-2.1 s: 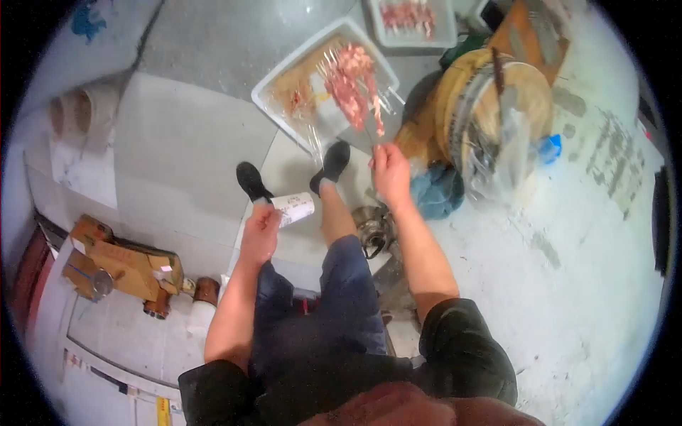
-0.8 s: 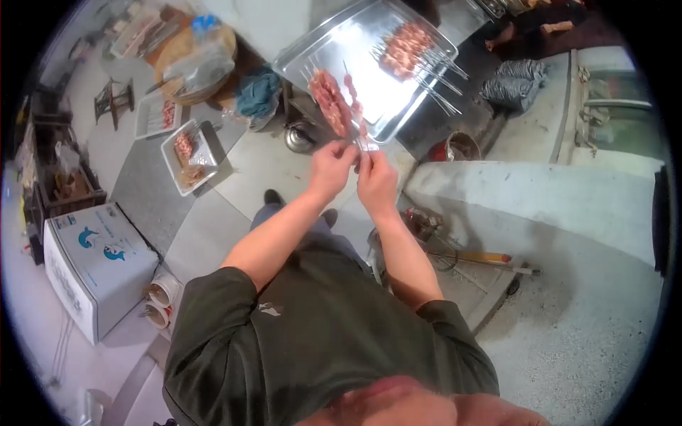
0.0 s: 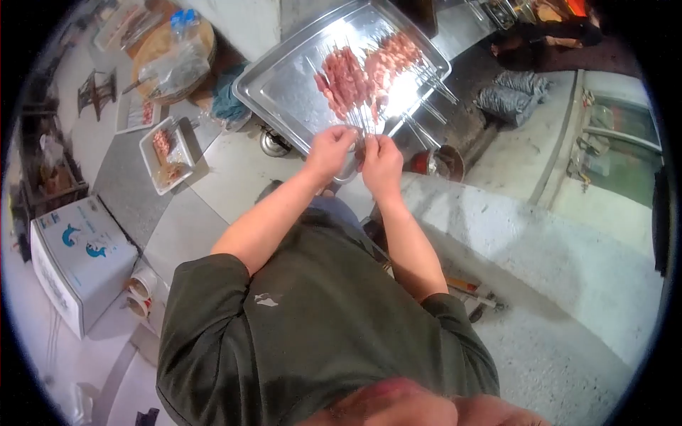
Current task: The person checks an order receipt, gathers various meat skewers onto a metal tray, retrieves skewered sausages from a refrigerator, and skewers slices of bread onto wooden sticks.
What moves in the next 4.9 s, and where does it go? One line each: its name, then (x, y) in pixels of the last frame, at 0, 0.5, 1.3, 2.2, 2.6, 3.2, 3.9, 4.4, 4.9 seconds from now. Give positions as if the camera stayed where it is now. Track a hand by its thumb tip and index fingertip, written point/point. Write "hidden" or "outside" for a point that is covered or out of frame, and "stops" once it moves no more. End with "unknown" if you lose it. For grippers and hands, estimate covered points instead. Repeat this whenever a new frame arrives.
bunch of red meat skewers: (343, 82) (333, 71) (327, 72) (321, 78) (318, 80) (317, 80) (316, 81) (310, 85) (311, 86)
pair of red meat skewers: (372, 91) (365, 67) (358, 69) (353, 72) (349, 75) (355, 75) (358, 76) (361, 72) (363, 72)
left hand: (353, 135)/(359, 138) (356, 116)/(361, 122) (354, 118)/(354, 125) (351, 118)/(354, 119) (350, 117)/(353, 122) (351, 120)/(355, 124) (350, 121)/(353, 125) (347, 123)/(349, 123) (346, 125)/(348, 123)
right hand: (371, 136)/(365, 145) (374, 118)/(369, 128) (366, 119)/(362, 129) (364, 123)/(358, 133) (361, 123)/(357, 133) (361, 127)/(359, 133) stops

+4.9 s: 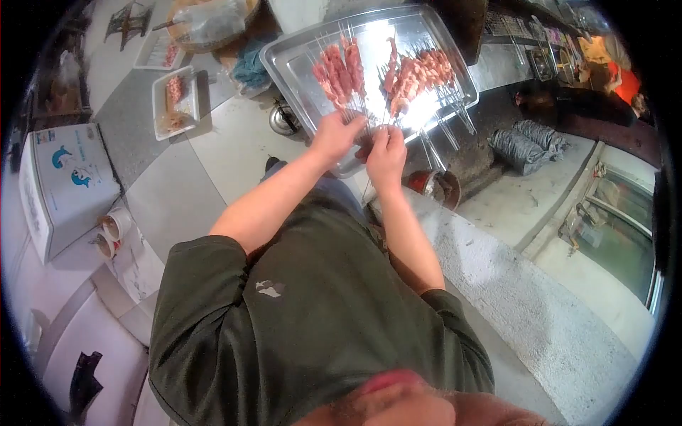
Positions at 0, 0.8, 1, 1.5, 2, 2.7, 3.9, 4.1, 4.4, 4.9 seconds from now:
white paper order receipt: hidden hidden hidden hidden hidden hidden (271, 120) (248, 119) (229, 125) (188, 145)
bunch of red meat skewers: (339, 73) (339, 74) (340, 74) (342, 72) (340, 73) (341, 75) (361, 110) stops
pair of red meat skewers: (395, 75) (404, 78) (406, 79) (408, 79) (409, 79) (411, 81) (405, 98) (409, 105) (404, 99) (316, 32)
left hand: (363, 120)/(365, 119) (361, 121)/(364, 123) (364, 121)/(366, 125) (365, 121)/(367, 123) (362, 119)/(367, 122) (363, 123)/(365, 126) (246, 111)/(260, 108) (225, 113)/(237, 108) (207, 124)/(217, 117) (168, 151)/(175, 142)
right hand: (380, 129)/(376, 132) (387, 131)/(381, 133) (390, 132)/(381, 137) (392, 130)/(383, 135) (392, 132)/(384, 135) (392, 134)/(384, 137) (402, 143)/(404, 145) (401, 145)/(401, 148) (397, 131)/(395, 134) (323, 89)/(323, 97)

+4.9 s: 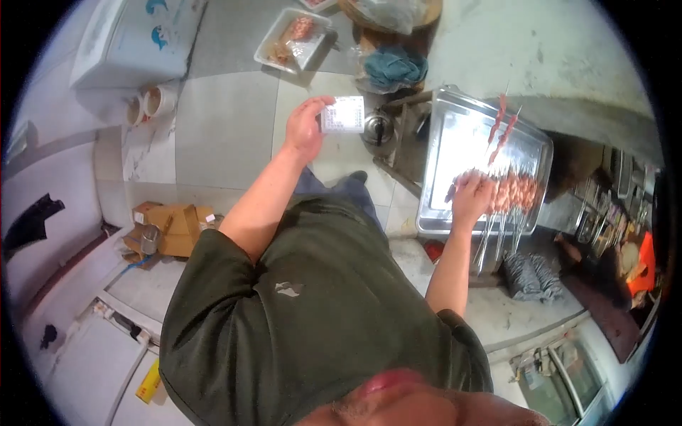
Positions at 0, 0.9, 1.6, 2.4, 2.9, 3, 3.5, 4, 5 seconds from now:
white paper order receipt: (342, 115) (201, 55) (236, 61) (208, 82) (147, 127) (139, 135) (130, 135) (128, 150) (143, 139)
pair of red meat skewers: (502, 130) (291, 18) (288, 41) hidden hidden hidden hidden hidden hidden
left hand: (319, 103)/(331, 101) (187, 59)/(194, 55) (228, 64)/(231, 62) (202, 87)/(204, 84) (143, 133)/(145, 129) (135, 142)/(137, 138) (129, 142)/(130, 139) (127, 155)/(128, 153) (143, 145)/(143, 142)
right hand: (473, 172)/(467, 175) (301, 34)/(307, 37) (301, 46)/(303, 46) (271, 49)/(275, 45) (193, 65)/(196, 61) (181, 71)/(184, 69) (142, 97)/(145, 95) (125, 102)/(126, 100) (131, 104)/(132, 102)

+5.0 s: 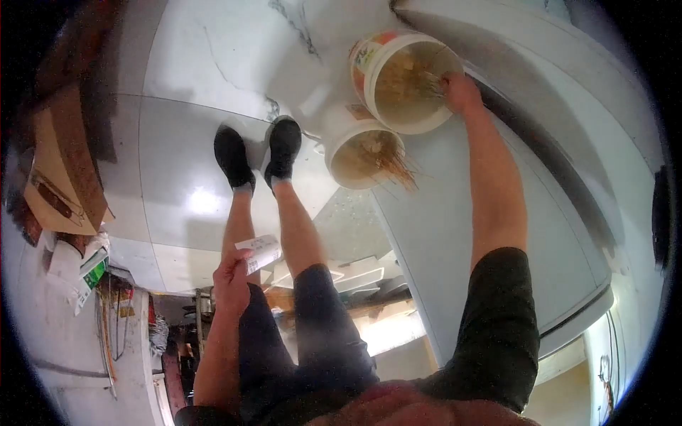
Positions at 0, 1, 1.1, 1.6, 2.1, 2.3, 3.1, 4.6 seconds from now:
white paper order receipt: (259, 252) (265, 252) (265, 252) (264, 250) (261, 250) (261, 250) (262, 260) outside
bunch of yellow food skewers: hidden hidden hidden (414, 73) (416, 72) (417, 74) (428, 78) (540, 352)
left hand: (241, 261)/(249, 254) (249, 260)/(257, 254) (249, 260)/(257, 252) (249, 259)/(256, 252) (246, 259)/(254, 252) (246, 259)/(254, 253) (245, 269)/(253, 261) outside
right hand: (443, 83)/(446, 81) (450, 90)/(452, 87) (449, 91)/(453, 87) (441, 65)/(439, 60) (455, 73)/(457, 74) (460, 79)/(461, 81) (477, 128)/(479, 127) (468, 378)/(465, 374)

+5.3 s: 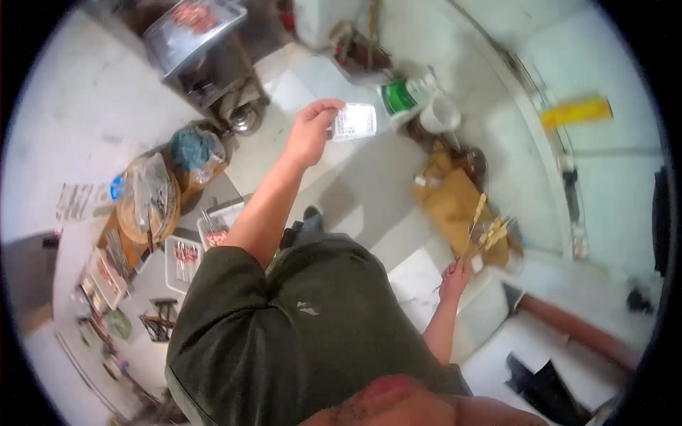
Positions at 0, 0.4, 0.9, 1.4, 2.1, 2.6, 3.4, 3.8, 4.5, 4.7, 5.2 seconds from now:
white paper order receipt: (353, 121) (252, 63) (193, 58) (171, 53) (177, 42) (172, 49) (167, 51) stops
bunch of yellow food skewers: (490, 227) (444, 69) outside (207, 30) stops
left hand: (333, 111)/(343, 107) (235, 66)/(240, 60) (180, 67)/(181, 63) (161, 63)/(161, 60) (169, 52)/(168, 51) (165, 58)/(163, 57) stops
right hand: (463, 258)/(456, 259) (438, 117)/(433, 121) outside/(297, 4) (232, 13)/(241, 13) (239, 5)/(242, 4) outside outside outside outside stops

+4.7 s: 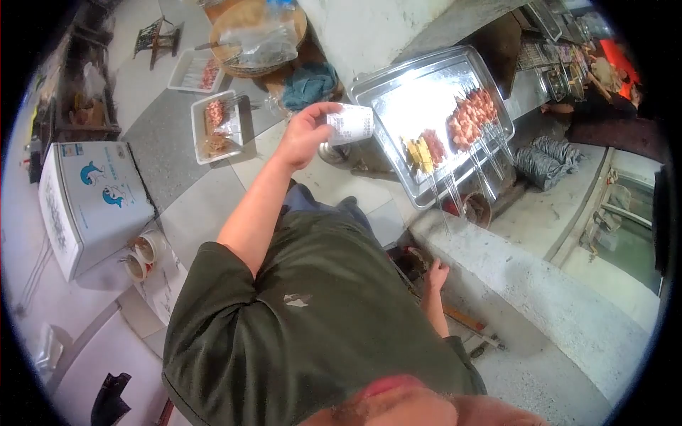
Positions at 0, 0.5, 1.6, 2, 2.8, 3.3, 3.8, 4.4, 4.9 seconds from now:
white paper order receipt: (350, 124) (351, 125) (341, 124) (332, 124) (261, 123) (214, 169) (173, 198) (211, 196) (218, 195)
left hand: (331, 131)/(341, 111) (332, 131)/(341, 111) (324, 130)/(332, 110) (314, 131)/(322, 110) (247, 133)/(253, 113) (207, 182)/(206, 166) (170, 210)/(169, 200) (210, 205)/(207, 199) (216, 203)/(214, 197)
right hand: (438, 258)/(442, 264) (436, 258)/(440, 262) (434, 252)/(439, 257) (432, 251)/(437, 257) (408, 234)/(416, 237) (363, 196)/(366, 198) (238, 144)/(245, 143) (224, 139)/(221, 132) (226, 147)/(228, 143)

